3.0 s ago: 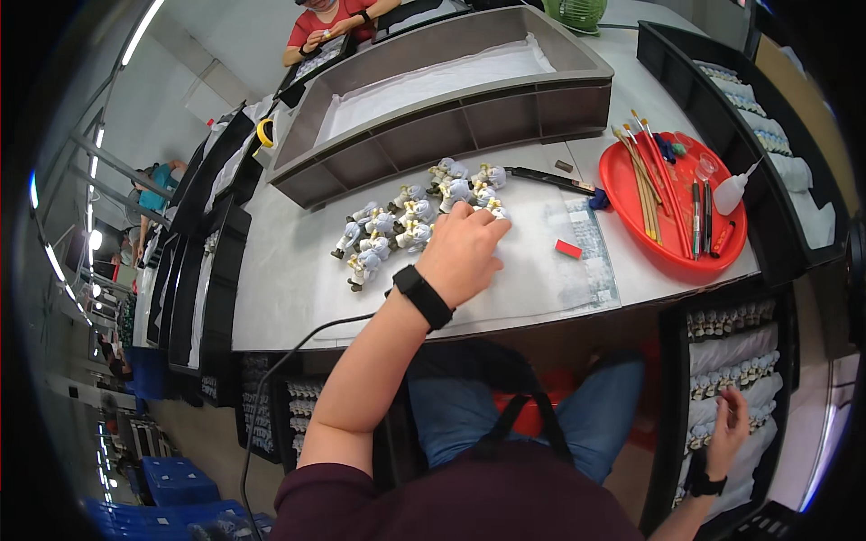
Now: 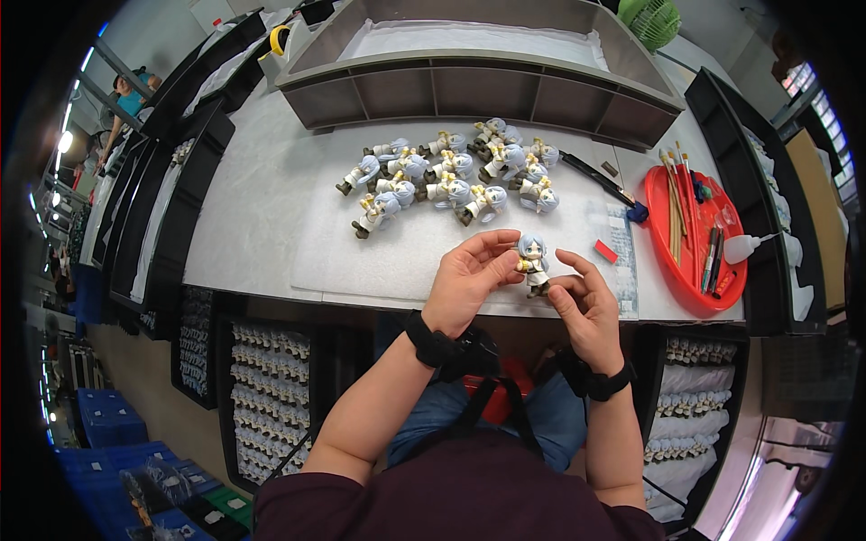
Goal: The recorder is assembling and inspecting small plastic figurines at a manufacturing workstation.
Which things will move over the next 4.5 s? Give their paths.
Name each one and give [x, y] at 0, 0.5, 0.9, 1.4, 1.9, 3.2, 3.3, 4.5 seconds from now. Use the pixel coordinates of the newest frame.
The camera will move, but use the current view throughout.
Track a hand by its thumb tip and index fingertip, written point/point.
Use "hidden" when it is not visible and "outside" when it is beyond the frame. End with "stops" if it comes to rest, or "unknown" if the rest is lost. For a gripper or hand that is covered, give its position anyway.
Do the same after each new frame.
blue-haired figurine in white: [533, 264] [534, 264] [533, 264] [531, 264] [532, 266] [731, 371] [721, 375] hidden
left hand: [510, 257]/[517, 236] [510, 258]/[517, 236] [509, 258]/[516, 236] [508, 258]/[516, 238] [508, 259]/[519, 236] [461, 250]/[472, 215] [461, 251]/[471, 216] [513, 288]/[520, 268]
right hand: [552, 290]/[558, 256] [551, 291]/[559, 255] [552, 290]/[558, 256] [550, 291]/[559, 254] [539, 302]/[557, 254] [643, 333]/[667, 314] [663, 356]/[686, 341] [700, 467]/[712, 464]

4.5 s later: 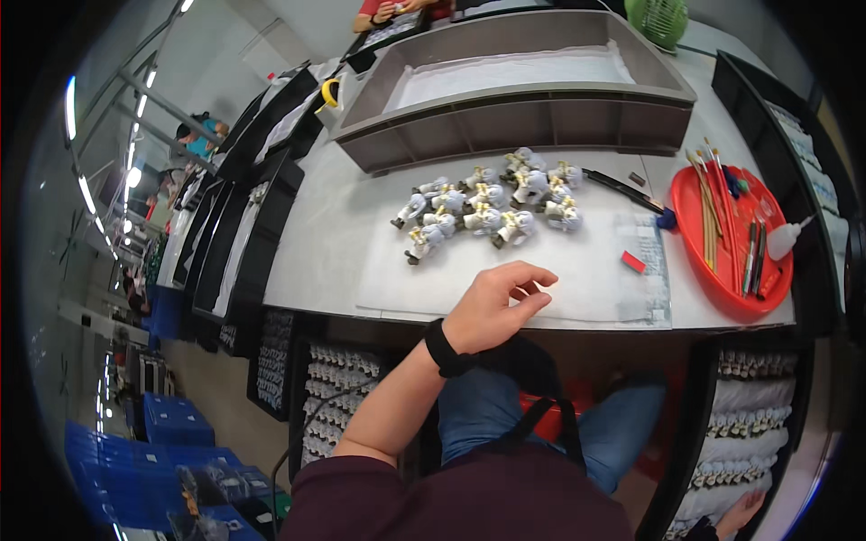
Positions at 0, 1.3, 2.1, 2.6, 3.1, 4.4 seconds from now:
blue-haired figurine in white: [424, 242] [557, 269] [569, 289] [570, 308] [620, 368] hidden
left hand: [546, 300]/[553, 282] [538, 265]/[544, 243] [544, 282]/[562, 263] [551, 307]/[561, 269] [584, 351]/[608, 333] [591, 281]/[607, 261]
right hand: [753, 495]/[764, 491] [575, 296]/[571, 268] [589, 323]/[602, 292] [590, 337]/[611, 305] [639, 397]/[653, 362] [746, 492]/[761, 480]

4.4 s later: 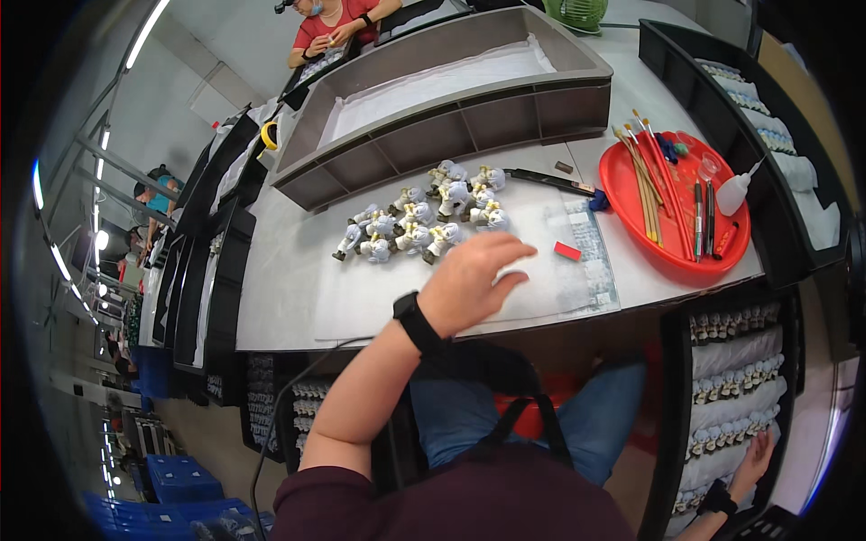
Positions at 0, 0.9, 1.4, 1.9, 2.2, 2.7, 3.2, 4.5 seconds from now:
blue-haired figurine in white: [489, 216] [534, 311] [556, 318] [551, 318] [556, 322] [555, 322] [550, 321] [688, 389]
left hand: [523, 280]/[535, 257] [525, 303]/[530, 283] [520, 301]/[529, 302] [521, 311]/[537, 293] [518, 305]/[530, 299] [523, 300]/[529, 305] [520, 306]/[535, 298] [578, 394]/[606, 364]
right hand: [753, 448]/[768, 433] [545, 353]/[551, 319] [576, 337]/[550, 340] [558, 352]/[568, 321] [580, 332]/[559, 330] [590, 324]/[549, 341] [571, 337]/[555, 332] [690, 408]/[710, 387]

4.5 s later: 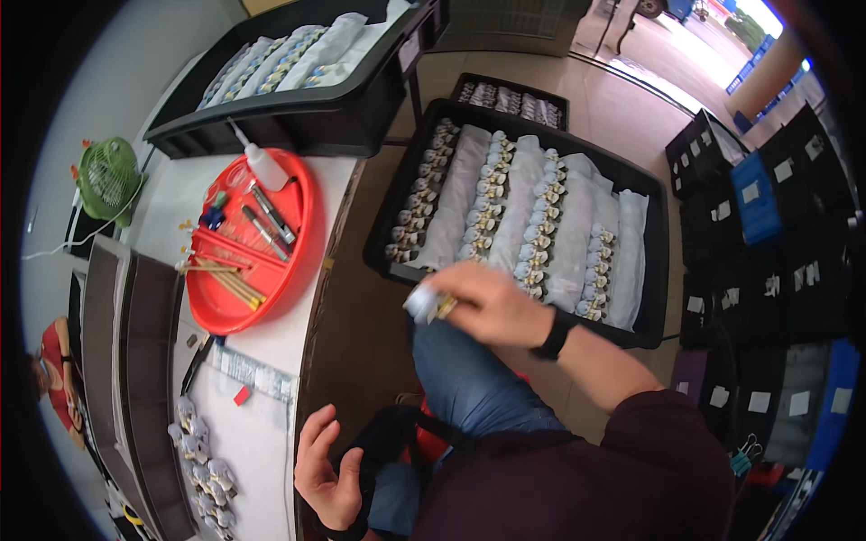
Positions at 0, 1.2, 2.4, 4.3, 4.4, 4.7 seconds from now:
blue-haired figurine in white: hidden hidden [263, 539] [262, 503] stops
left hand: [361, 453]/[335, 423] [281, 456]/[259, 445] [264, 500]/[250, 486] [284, 475]/[267, 453] stops
right hand: [450, 311]/[432, 285] [379, 251]/[369, 241] [274, 468]/[248, 452] [321, 463]/[289, 445] [322, 463]/[287, 443] [323, 463]/[286, 438]

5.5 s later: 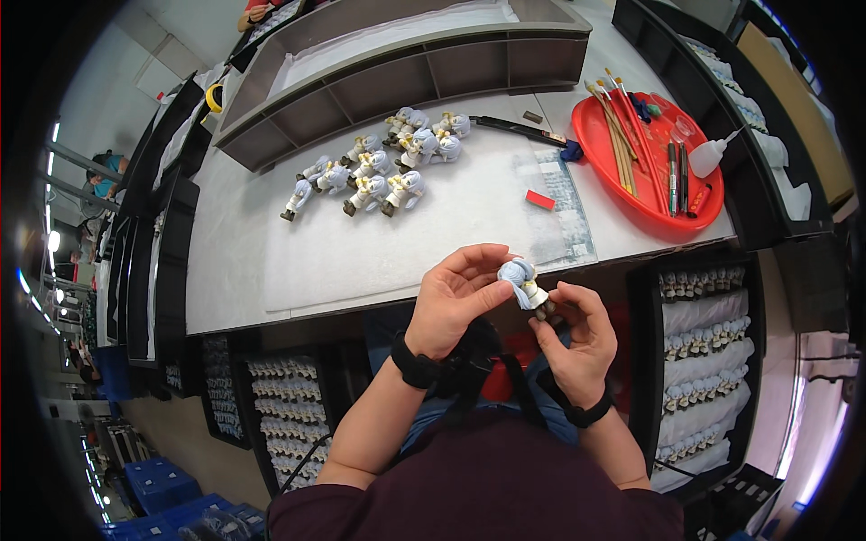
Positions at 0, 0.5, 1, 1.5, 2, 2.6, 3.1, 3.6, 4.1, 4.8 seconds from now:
blue-haired figurine in white: [524, 287] [525, 299] [625, 344] [734, 431] [724, 425] hidden hidden hidden hidden [744, 435]
blue-haired figurine in white: [402, 192] [402, 192] hidden hidden hidden hidden [462, 242] [500, 277] [502, 287] [511, 275]
left hand: [508, 289]/[506, 251] [518, 323]/[527, 265] [551, 343]/[579, 313] [563, 322]/[585, 307] [563, 326]/[582, 313] [429, 195]/[433, 168] [472, 243]/[458, 210] [482, 262]/[501, 242] [484, 274]/[497, 252] [450, 249]/[465, 230]
right hand: [536, 324]/[558, 285] [536, 320]/[552, 279] [599, 356]/[626, 318] [719, 436]/[732, 429] [709, 432]/[720, 418] [723, 368]/[732, 352] [553, 320]/[559, 285] [528, 307]/[524, 282] [533, 312]/[529, 289] [521, 304]/[514, 284]

